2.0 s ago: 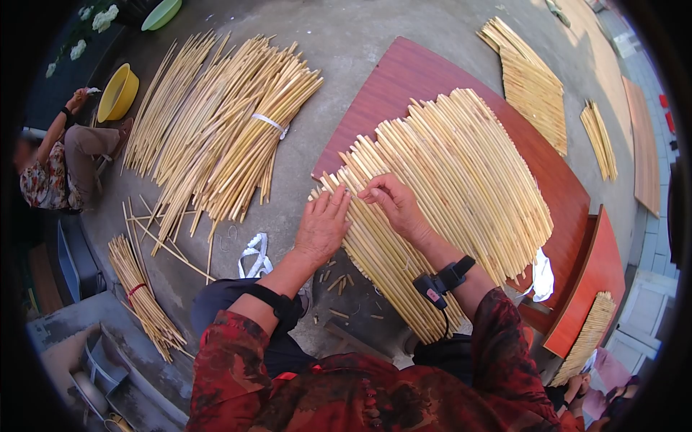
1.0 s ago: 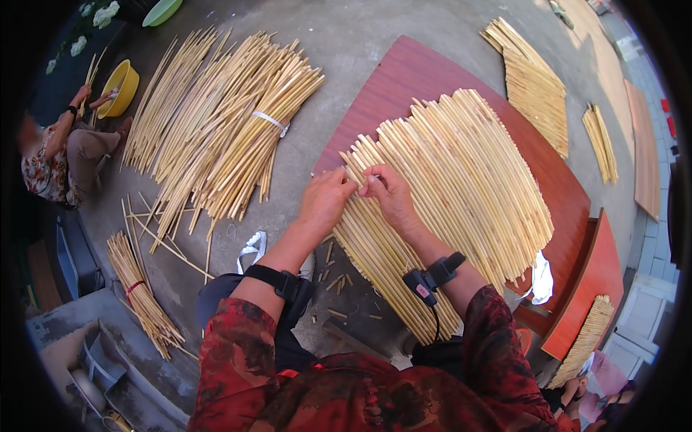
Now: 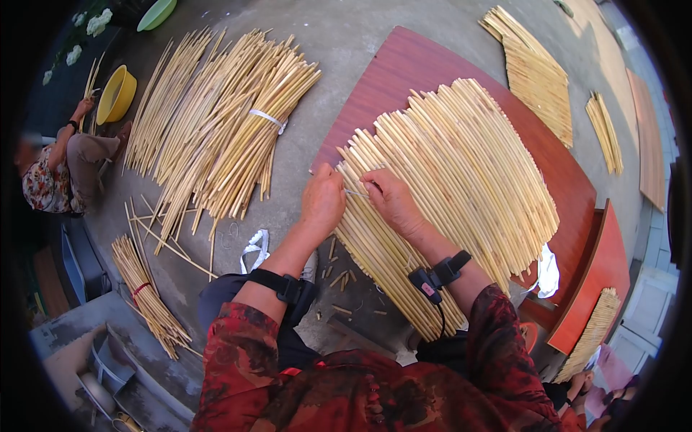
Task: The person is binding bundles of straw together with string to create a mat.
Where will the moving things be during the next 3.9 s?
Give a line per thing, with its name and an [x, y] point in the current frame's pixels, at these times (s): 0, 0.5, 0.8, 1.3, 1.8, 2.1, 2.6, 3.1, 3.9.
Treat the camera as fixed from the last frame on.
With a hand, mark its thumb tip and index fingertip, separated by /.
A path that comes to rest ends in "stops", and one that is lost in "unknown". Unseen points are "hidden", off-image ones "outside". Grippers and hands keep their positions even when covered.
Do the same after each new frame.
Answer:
short piece of string: [353, 193] [350, 191] [348, 190] hidden hidden hidden hidden hidden [366, 189]
left hand: [339, 189]/[338, 189] [342, 191]/[340, 189] [343, 191]/[341, 187] [344, 187]/[342, 186] [344, 189]/[341, 183] [343, 189]/[344, 183] [337, 206]/[345, 186] [339, 215]/[349, 191] [337, 216]/[348, 191]
right hand: [368, 186]/[367, 179] [360, 193]/[362, 190] [359, 191]/[362, 189] [359, 192]/[363, 189] [363, 192]/[366, 193] [363, 192]/[367, 192] [362, 192]/[366, 191] [362, 192]/[366, 190] [386, 195]/[385, 192]

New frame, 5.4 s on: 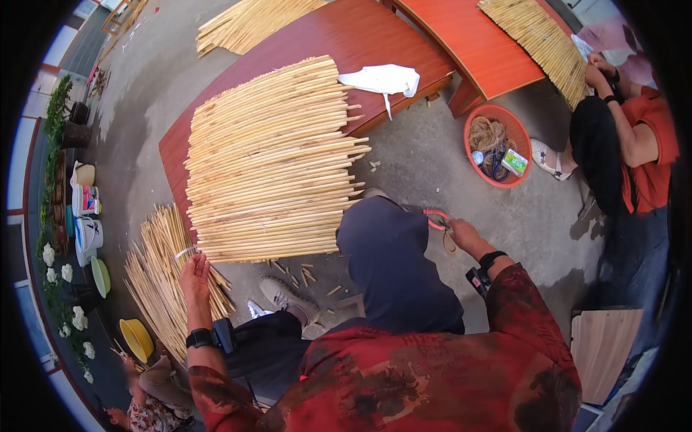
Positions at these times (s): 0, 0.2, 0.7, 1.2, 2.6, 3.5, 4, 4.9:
scissors with brown loop handles: [449, 240] [449, 240] [449, 240] [445, 233] hidden [213, 249] [212, 245] [205, 246]
right hand: [451, 234]/[448, 223] [443, 226]/[442, 221] [452, 228]/[452, 224] [448, 239]/[455, 228] [466, 237]/[469, 228] [202, 253]/[215, 256] [205, 246]/[216, 251] [197, 243]/[209, 251]

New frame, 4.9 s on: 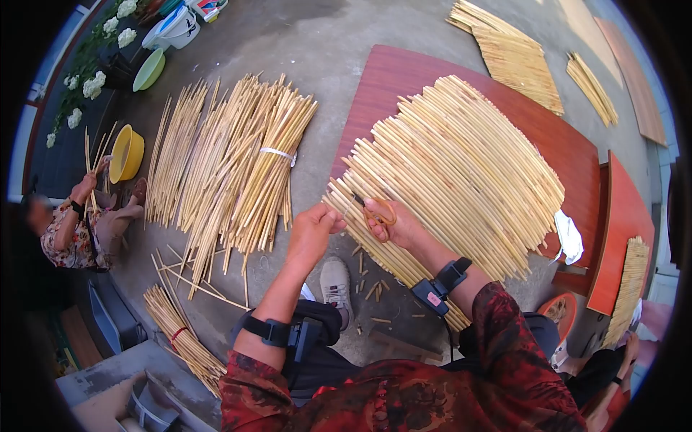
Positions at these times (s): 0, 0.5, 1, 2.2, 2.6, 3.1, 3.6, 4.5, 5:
scissors with brown loop handles: [374, 210] [374, 212] [443, 229] hidden hidden hidden hidden hidden hidden
short piece of string: hidden hidden [334, 209] [413, 408] [419, 412] [404, 410] [394, 412] [370, 417] [372, 410]
metal sewing needle: hidden hidden [312, 188] hidden hidden hidden hidden hidden [377, 406]
left hand: [331, 212]/[339, 217] [329, 208]/[337, 215] [324, 201]/[336, 202] [420, 399]/[419, 398] [422, 408]/[418, 405] [405, 409]/[403, 406] [418, 410]/[418, 407] [359, 416]/[362, 411] [368, 411]/[370, 408]
right hand: [370, 198]/[370, 216] [365, 203]/[370, 217] [442, 241]/[444, 216] [475, 346]/[474, 345] [475, 355]/[474, 352] [472, 356]/[473, 353] [524, 346]/[526, 341] [389, 411]/[386, 407] [384, 402]/[384, 399]

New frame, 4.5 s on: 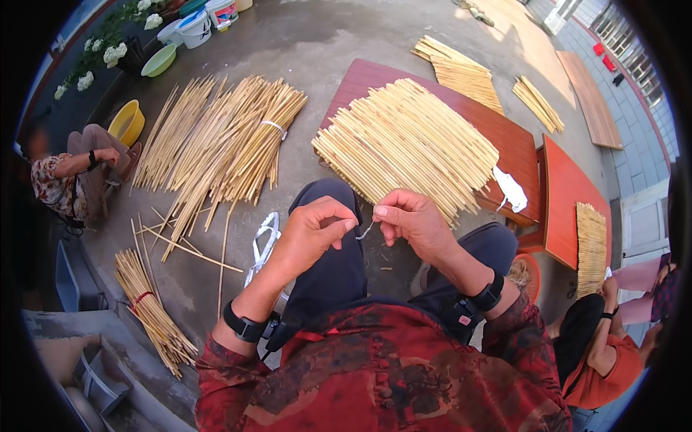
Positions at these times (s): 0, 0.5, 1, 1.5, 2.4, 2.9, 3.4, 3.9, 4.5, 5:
short piece of string: [364, 231] [365, 232] [359, 236] [352, 245] hidden hidden hidden hidden hidden hidden
metal sewing needle: hidden [369, 225] [364, 225] [359, 231] hidden hidden [455, 248] [516, 236] [500, 227] [498, 228]
left hand: [355, 225]/[356, 226] [361, 234]/[362, 232] [355, 237]/[355, 235] [350, 243]/[350, 240] [208, 257]/[209, 259] [217, 248]/[219, 243] [438, 266]/[442, 258] [426, 200]/[424, 201] [387, 172]/[386, 176] [399, 178]/[397, 181]
right hand: [381, 209]/[377, 214] [375, 209]/[374, 215] [368, 211]/[368, 218] [365, 217]/[365, 225] [422, 182]/[419, 188] [456, 188]/[453, 190] [477, 245]/[474, 242] [521, 234]/[517, 229] [500, 225]/[499, 226] [496, 222]/[498, 221]

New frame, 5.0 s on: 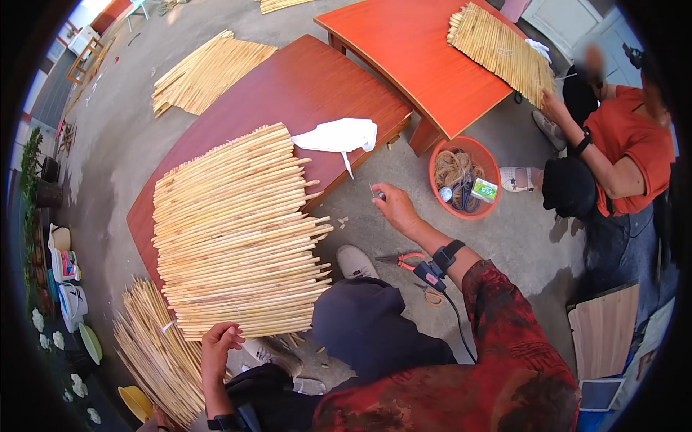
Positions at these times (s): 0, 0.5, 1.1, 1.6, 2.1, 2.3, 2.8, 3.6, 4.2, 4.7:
blue-white ball of string: [444, 194] [444, 194] [444, 194] [444, 194] [444, 194] [444, 194] [446, 196] [533, 205] [323, 396] outside
metal sewing needle: [377, 194] [354, 183] [328, 170] [328, 170] [328, 170] [328, 170] hidden hidden hidden hidden
left hand: [235, 329]/[240, 327] [233, 325]/[236, 321] [230, 317]/[233, 317] [239, 315]/[241, 313] [241, 319]/[243, 319] [239, 320]/[241, 319] [242, 324]/[244, 323] [246, 319]/[249, 315] [329, 419]/[305, 366] outside/[246, 427]
right hand: [366, 198]/[367, 191] [336, 170]/[337, 167] [463, 193]/[462, 192] [465, 185]/[464, 185] [485, 205]/[484, 203] [488, 206]/[488, 203] [445, 197]/[457, 195] [530, 217]/[525, 197] [346, 410]/[313, 385] outside/[269, 429]

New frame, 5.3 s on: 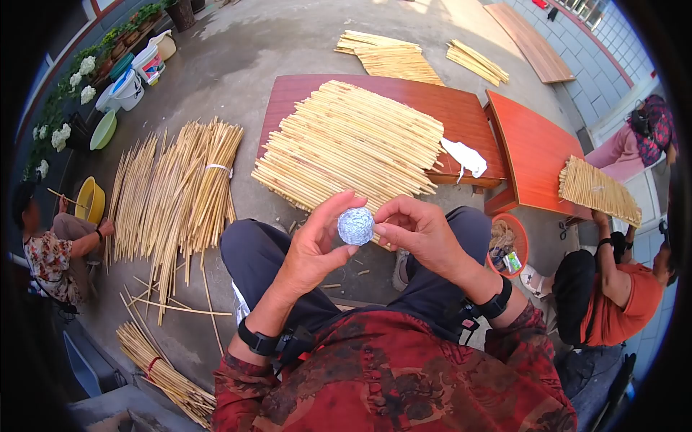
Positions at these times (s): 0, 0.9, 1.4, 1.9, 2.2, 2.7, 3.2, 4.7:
blue-white ball of string: [356, 226] [364, 233] [354, 232] [348, 226] [329, 215] [306, 213] [325, 210] [452, 248]
left hand: [357, 252]/[351, 191] [363, 254]/[368, 206] [353, 257]/[360, 207] [355, 241]/[350, 203] [321, 208]/[331, 200] [282, 196]/[315, 197] [309, 193]/[338, 198] [121, 174]/[124, 155]
right hand: [379, 230]/[377, 223] [382, 218]/[378, 215] [380, 222]/[379, 220] [401, 211]/[394, 215] [420, 198]/[416, 203] [452, 172]/[448, 174] [384, 219]/[381, 179] [462, 225]/[441, 229]

